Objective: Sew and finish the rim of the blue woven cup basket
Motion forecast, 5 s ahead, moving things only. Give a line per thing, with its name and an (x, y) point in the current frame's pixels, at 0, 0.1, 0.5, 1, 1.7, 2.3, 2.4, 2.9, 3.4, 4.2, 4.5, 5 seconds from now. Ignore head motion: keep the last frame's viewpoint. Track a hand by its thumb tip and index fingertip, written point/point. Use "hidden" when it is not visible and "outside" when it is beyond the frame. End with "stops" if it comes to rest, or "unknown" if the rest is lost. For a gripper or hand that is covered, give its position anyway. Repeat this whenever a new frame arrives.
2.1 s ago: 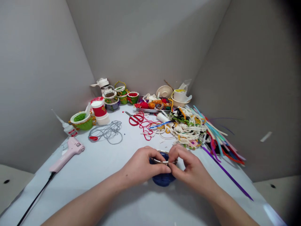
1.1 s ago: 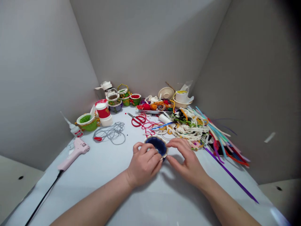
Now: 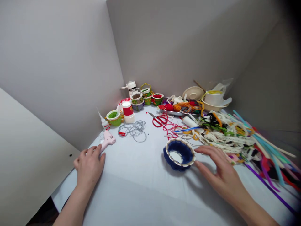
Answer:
blue woven cup basket: (179, 154) (179, 154) (179, 154) (179, 154) (183, 156) (176, 149) (175, 149) (178, 152) (180, 155) (181, 158) (181, 159) (182, 160)
left hand: (103, 153)/(101, 146) (103, 152)/(102, 146) (129, 150)/(121, 134) (182, 177)/(167, 132) (181, 175)/(168, 136) (177, 166)/(163, 133) (176, 165)/(163, 134) (179, 166)/(168, 135) (180, 173)/(169, 138) (182, 181)/(169, 138) (182, 183)/(169, 138) (182, 186)/(175, 143)
right hand: (197, 161)/(195, 152) (197, 162)/(195, 152) (196, 160)/(196, 150) (185, 177)/(194, 141) (199, 179)/(198, 140) (200, 163)/(195, 144) (200, 163)/(197, 147) (194, 170)/(191, 162) (193, 170)/(189, 166) (192, 175)/(188, 169) (197, 174)/(195, 155) (187, 186)/(190, 145)

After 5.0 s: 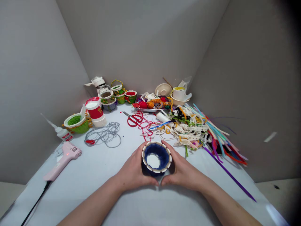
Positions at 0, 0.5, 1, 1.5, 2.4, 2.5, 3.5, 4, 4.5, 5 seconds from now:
red-handled scissors: (133, 119) (133, 119) (133, 119) (133, 119) (133, 119) (133, 119) (133, 119) (121, 120) stops
left hand: (157, 186)/(149, 143) (156, 181)/(147, 144) (157, 184)/(145, 141) (138, 154)/(137, 137) (144, 154)/(145, 145) (144, 154)/(145, 146) (135, 134)/(136, 130) (129, 125)/(129, 127) (138, 126)/(140, 126) (139, 126)/(140, 126)
right hand: (162, 185)/(162, 142) (161, 177)/(160, 144) (162, 180)/(161, 142) (167, 186)/(160, 146) (169, 168)/(161, 156) (169, 169)/(161, 157) (169, 161)/(167, 162) (169, 162)/(167, 163) (169, 160)/(166, 162) (210, 132)/(207, 127)

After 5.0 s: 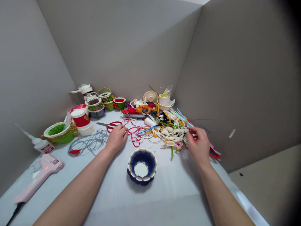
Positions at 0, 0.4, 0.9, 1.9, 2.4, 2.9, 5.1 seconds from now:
black yarn bundle: (164, 117) (164, 117) (164, 117) (169, 108) (204, 49) (197, 12) hidden
tangle of white, green and yellow yarn scraps: (173, 132) (173, 132) (173, 132) (173, 132) (172, 120) (177, 118) (170, 125)
left hand: (128, 132)/(129, 132) (128, 132)/(129, 132) (128, 133)/(129, 133) (128, 133)/(129, 133) (129, 134)/(130, 134) (164, 98)/(158, 93) (159, 111)/(158, 111)
right hand: (189, 133)/(187, 129) (183, 130)/(182, 126) (164, 124)/(169, 113) (169, 108)/(174, 109) (205, 47)/(213, 45) outside unknown

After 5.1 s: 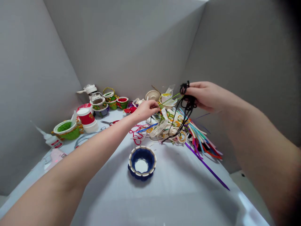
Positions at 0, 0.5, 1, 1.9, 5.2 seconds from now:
black yarn bundle: hidden (250, 102) (215, 133) (181, 145) (232, 159)
left hand: (159, 110)/(158, 110) (158, 109)/(157, 111) (155, 97)/(155, 96) (149, 87)/(150, 95) (174, 112)/(175, 114)

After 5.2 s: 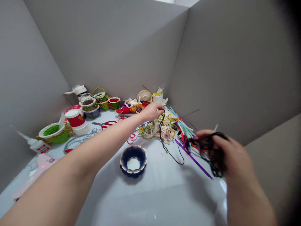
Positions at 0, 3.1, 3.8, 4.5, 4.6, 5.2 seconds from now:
black yarn bundle: (212, 151) (230, 109) (178, 142) (163, 134) (160, 141) (168, 155)
tangle of white, green and yellow yarn scraps: (159, 127) (152, 119) stops
left hand: (163, 111)/(164, 112) (173, 115)/(173, 109) (181, 142)/(184, 134) (159, 136)/(158, 133) (156, 140)/(158, 138) (165, 154)/(162, 151)
right hand: (211, 136)/(202, 139) (238, 71)/(231, 76) (190, 140)/(192, 119) (161, 148)/(160, 156) (162, 149)/(162, 156) (165, 145)/(166, 149)

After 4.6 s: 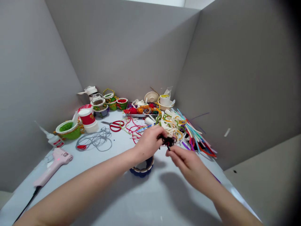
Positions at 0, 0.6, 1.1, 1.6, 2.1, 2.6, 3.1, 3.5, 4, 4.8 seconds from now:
black yarn bundle: (168, 142) (177, 156) (171, 125) (174, 100) (169, 104) hidden hidden hidden hidden hidden
tangle of white, green and yellow yarn scraps: (169, 124) (169, 124) (169, 124) (169, 124) (169, 124) (169, 124) (169, 124) (169, 124) (155, 126) (154, 126)
left hand: (164, 140)/(166, 140) (174, 155)/(171, 152) (164, 133)/(165, 128) (125, 137)/(127, 137) (124, 137)/(128, 137) (125, 137)/(128, 138) (125, 138)/(129, 139) (125, 138)/(129, 138) (125, 138)/(128, 139) (130, 138)/(132, 137)
right hand: (170, 150)/(170, 158) (174, 146)/(174, 151) (173, 125)/(172, 128) (173, 101)/(173, 101) (170, 104)/(170, 105) (170, 108)/(168, 108) (169, 109)/(167, 109) (166, 103)/(162, 100) (151, 121)/(152, 118) (157, 126)/(154, 120)

